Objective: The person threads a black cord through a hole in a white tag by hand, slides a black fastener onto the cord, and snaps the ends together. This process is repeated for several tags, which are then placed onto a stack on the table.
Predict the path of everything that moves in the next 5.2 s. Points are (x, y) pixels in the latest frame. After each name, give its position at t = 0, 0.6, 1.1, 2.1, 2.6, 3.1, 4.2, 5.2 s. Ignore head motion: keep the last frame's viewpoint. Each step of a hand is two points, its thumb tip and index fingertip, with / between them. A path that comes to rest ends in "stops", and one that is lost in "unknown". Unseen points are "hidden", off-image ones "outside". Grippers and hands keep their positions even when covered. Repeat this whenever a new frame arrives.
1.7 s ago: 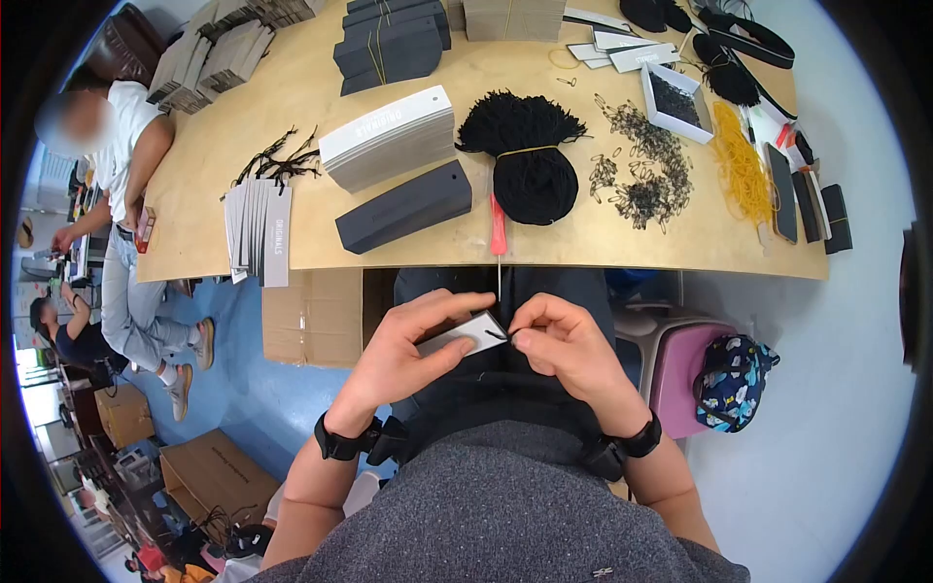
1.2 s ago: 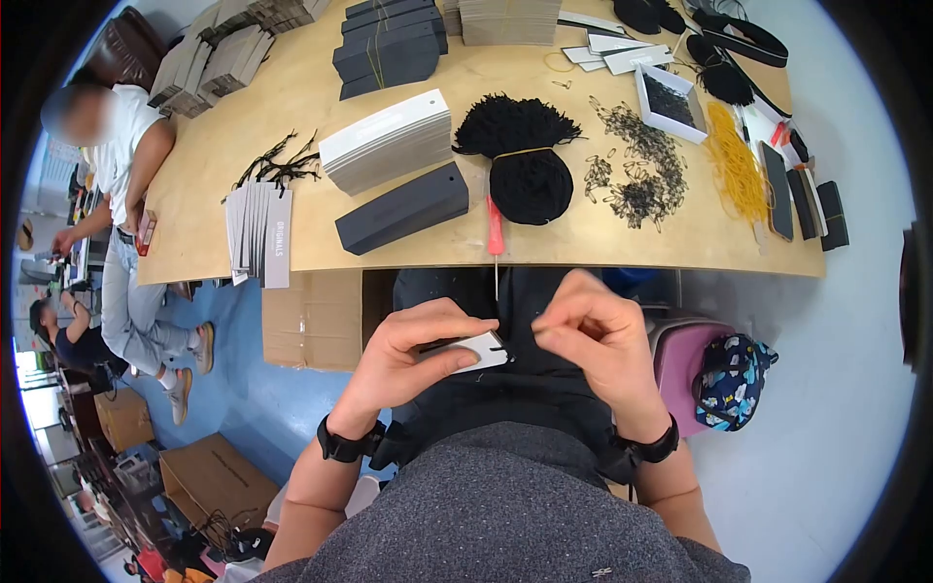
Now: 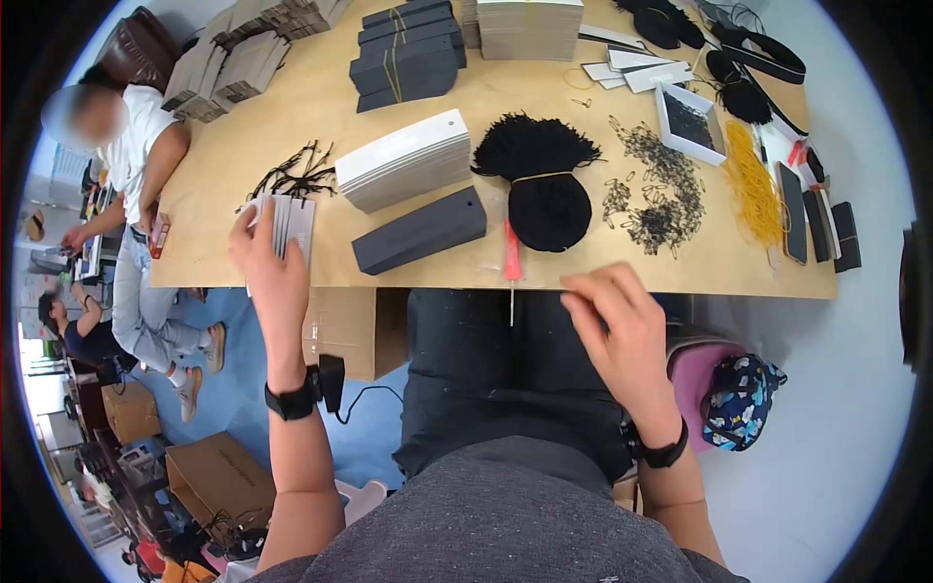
black cord: hidden (553, 241) (548, 237) (527, 327) (536, 324) (516, 300) (520, 306) (526, 335)
small black safety pin: hidden hidden hidden hidden hidden (615, 221) (535, 303) (526, 331)
left hand: (281, 241)/(271, 199) (499, 320)/(522, 305) (508, 308)/(528, 291) (524, 335)/(543, 336) (523, 327)/(538, 324) (509, 303)/(513, 300) (512, 308)/(514, 299) (510, 338)/(520, 326)
right hand: (570, 301)/(577, 283) (559, 247)/(563, 243) (551, 246)/(559, 238) (550, 322)/(550, 308) (550, 322)/(551, 314) (621, 227)/(628, 223) (537, 317)/(541, 306) (533, 342)/(543, 334)

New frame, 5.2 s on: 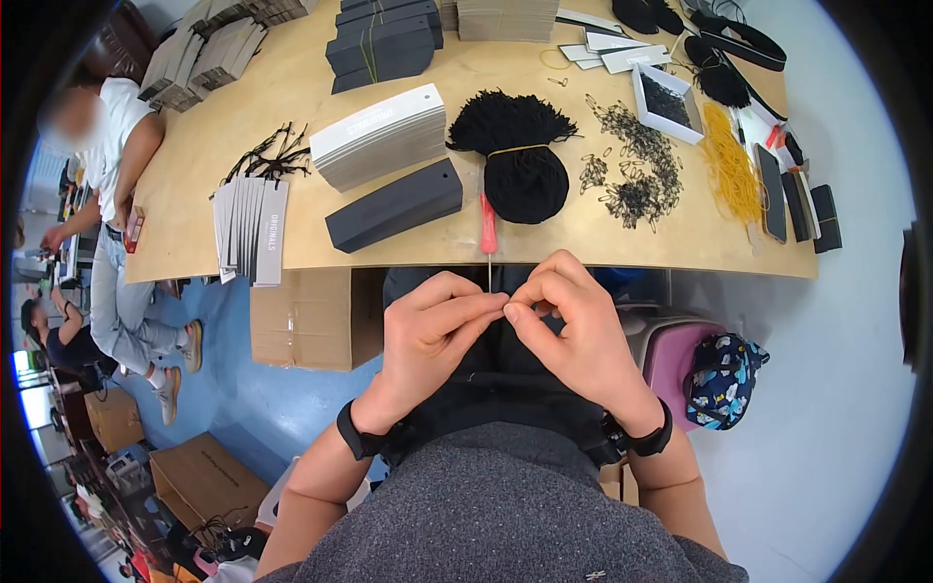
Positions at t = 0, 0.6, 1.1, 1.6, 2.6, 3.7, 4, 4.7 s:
white paper tag: (376, 118) (376, 118) (376, 118) (376, 118) (376, 118) (376, 118) (391, 105) (404, 187)
black paper tag: (394, 198) (394, 198) (394, 198) (394, 198) (394, 198) (394, 198) (394, 198) (428, 201)
black cord: (506, 308) (506, 322) (499, 310) (503, 302) (510, 301) (512, 315) (517, 334) (512, 343)
left hand: (489, 312)/(500, 299) (493, 311)/(506, 312) (496, 317)/(497, 312) (495, 305)/(497, 298) (484, 302)/(499, 296) (397, 128)/(402, 87) (396, 121)/(391, 97) (411, 200)/(406, 168)
right hand: (513, 314)/(523, 306) (520, 323)/(511, 302) (516, 320)/(518, 307) (519, 312)/(525, 296) (543, 305)/(547, 295) (519, 314)/(521, 316) (522, 339)/(529, 337) (518, 348)/(524, 345)

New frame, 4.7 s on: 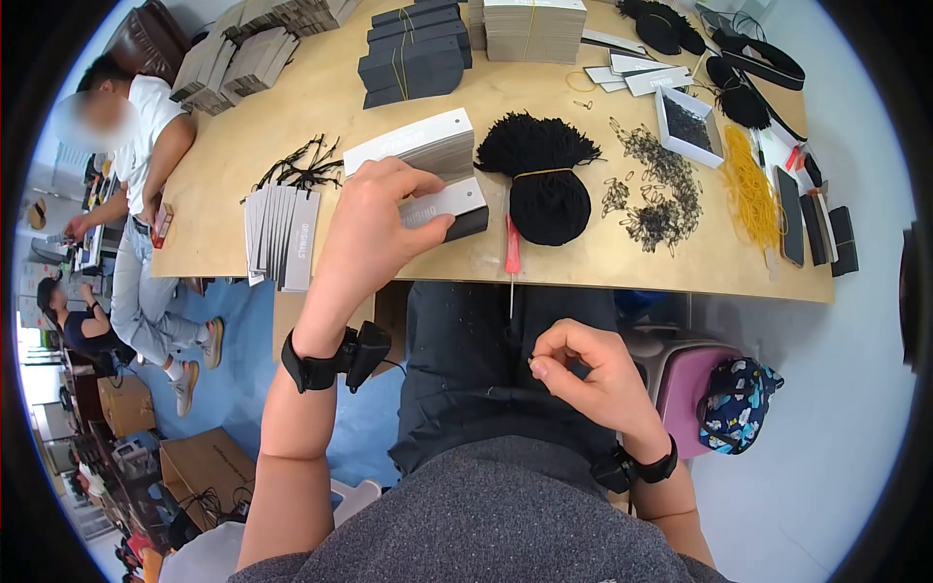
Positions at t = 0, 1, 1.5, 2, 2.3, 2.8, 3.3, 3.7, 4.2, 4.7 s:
white paper tag: (433, 206) (482, 324) (490, 311) (488, 348) (471, 349) (466, 340) (475, 338) (468, 349) (327, 258) (305, 225)
black cord: (529, 360) (547, 353) (522, 340) (516, 338) (505, 343) (479, 343) (496, 344) (560, 320) (428, 232) (323, 167)
left hand: (439, 219)/(435, 188) (485, 339)/(488, 305) (498, 322)/(502, 300) (492, 359)/(507, 339) (472, 358)/(493, 336) (470, 354)/(480, 332) (477, 350)/(496, 323) (469, 355)/(490, 320) (315, 259)/(312, 191) (293, 233)/(293, 190)
right hand: (535, 365)/(541, 362) (553, 356)/(558, 356) (528, 346)/(534, 345) (521, 357)/(528, 351) (533, 336)/(528, 315) (566, 348)/(563, 393) (494, 357)/(503, 346) (607, 307)/(611, 313) (568, 326)/(548, 319) (556, 306)/(557, 298)

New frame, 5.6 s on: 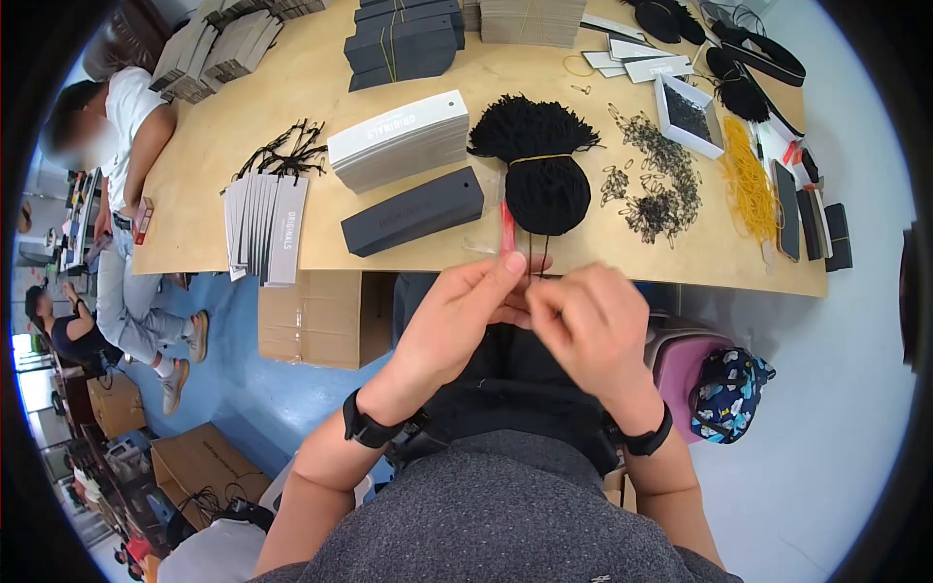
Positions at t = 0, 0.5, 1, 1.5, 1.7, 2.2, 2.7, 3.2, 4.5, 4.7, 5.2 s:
black cord: (536, 262) (537, 284) (530, 327) (516, 302) (515, 299) (508, 299) (528, 305) (534, 308) (528, 298) (527, 299) (521, 314)
small black safety pin: hidden hidden hidden (624, 214) (618, 214) (568, 274) (554, 292) (536, 311) (532, 297) (532, 297) hidden
left hand: (518, 258)/(549, 264) (524, 295)/(536, 301) (520, 335)/(526, 337) (512, 312)/(511, 304) (509, 307)/(510, 300) (503, 297)/(504, 295) (521, 309)/(523, 299) (518, 306)/(523, 300) (513, 301)/(521, 289) (512, 300)/(519, 289) (502, 321)/(512, 312)
right hand: (538, 298)/(546, 291) (558, 326)/(561, 301) (558, 322)/(562, 303) (625, 224)/(631, 214) (620, 229)/(628, 218) (571, 288)/(580, 275) (554, 304)/(563, 287) (535, 326)/(550, 313) (551, 314)/(559, 287) (550, 315)/(559, 280) (553, 298)/(563, 289)

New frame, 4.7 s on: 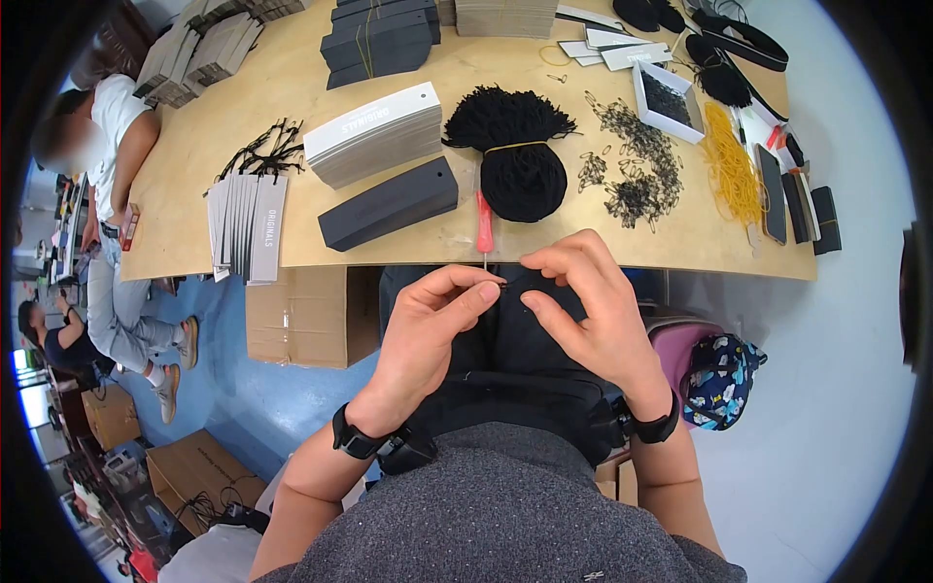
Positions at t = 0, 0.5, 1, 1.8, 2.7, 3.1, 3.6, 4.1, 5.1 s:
white paper tag: (370, 117) (370, 117) (370, 117) (370, 117) (370, 117) (370, 117) (370, 117) (370, 117) (403, 186)
black paper tag: (386, 198) (386, 198) (386, 198) (386, 198) (386, 198) (386, 198) (386, 198) (386, 198) (428, 202)
black cord: (504, 286) (498, 301) (509, 312) (499, 311) (500, 297) (523, 302) (547, 274) (502, 302) (505, 345)
left hand: (488, 288)/(496, 276) (480, 309)/(489, 300) (492, 317)/(503, 301) (493, 312)/(506, 310) (491, 299)/(498, 290) (497, 315)/(510, 299) (436, 302)/(447, 280) (429, 227)/(420, 181) (405, 200)/(397, 170)
right hand: (528, 301)/(535, 265) (530, 284)/(539, 274) (512, 323)/(521, 314) (520, 320)/(512, 304) (508, 309)/(519, 299) (525, 311)/(533, 307) (578, 287)/(582, 272) (509, 300)/(511, 299) (511, 346)/(518, 341)

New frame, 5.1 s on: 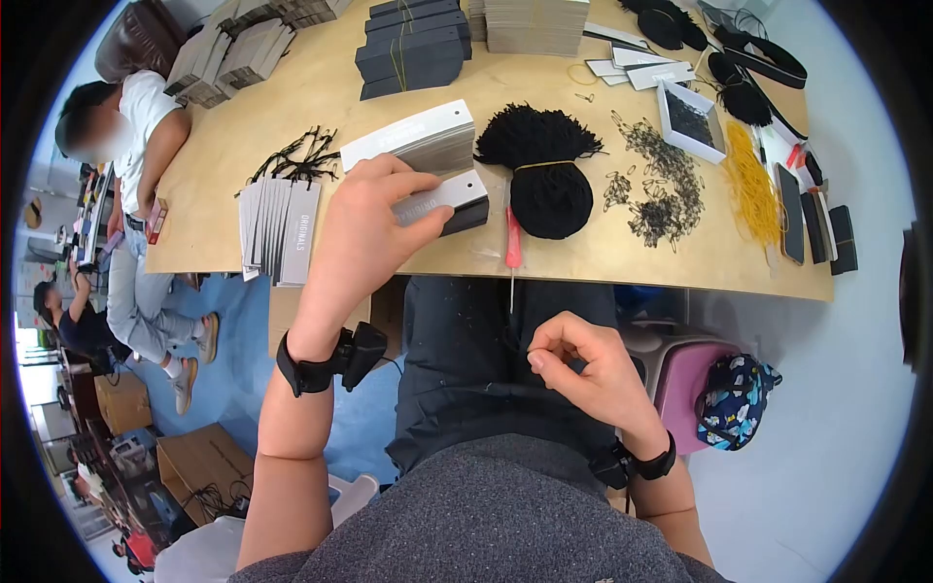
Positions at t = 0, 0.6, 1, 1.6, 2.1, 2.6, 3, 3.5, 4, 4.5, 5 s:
white paper tag: (436, 200) (488, 312) (489, 314) (490, 313) (492, 315) (482, 348) (469, 348) (474, 343) (467, 355) (442, 364) (286, 203)
black cord: (528, 357) (528, 367) (516, 360) (519, 347) (531, 321) (509, 342) (491, 348) (494, 358) (560, 321) (564, 344) hidden
left hand: (438, 214)/(431, 184) (484, 329)/(490, 291) (486, 332)/(485, 293) (485, 329)/(487, 291) (488, 321)/(497, 305) (479, 357)/(499, 334) (471, 358)/(487, 333) (475, 354)/(494, 327) (475, 361)/(491, 322) (438, 371)/(459, 330) (271, 188)/(272, 135)
right hand: (533, 358)/(540, 353) (537, 371)/(542, 365) (528, 368)/(534, 361) (525, 355)/(531, 350) (539, 323)/(541, 325) (533, 325)/(526, 305) (550, 352)/(550, 386) (493, 377)/(492, 349) (595, 312)/(584, 326) (613, 319)/(595, 312) (606, 314)/(570, 307)

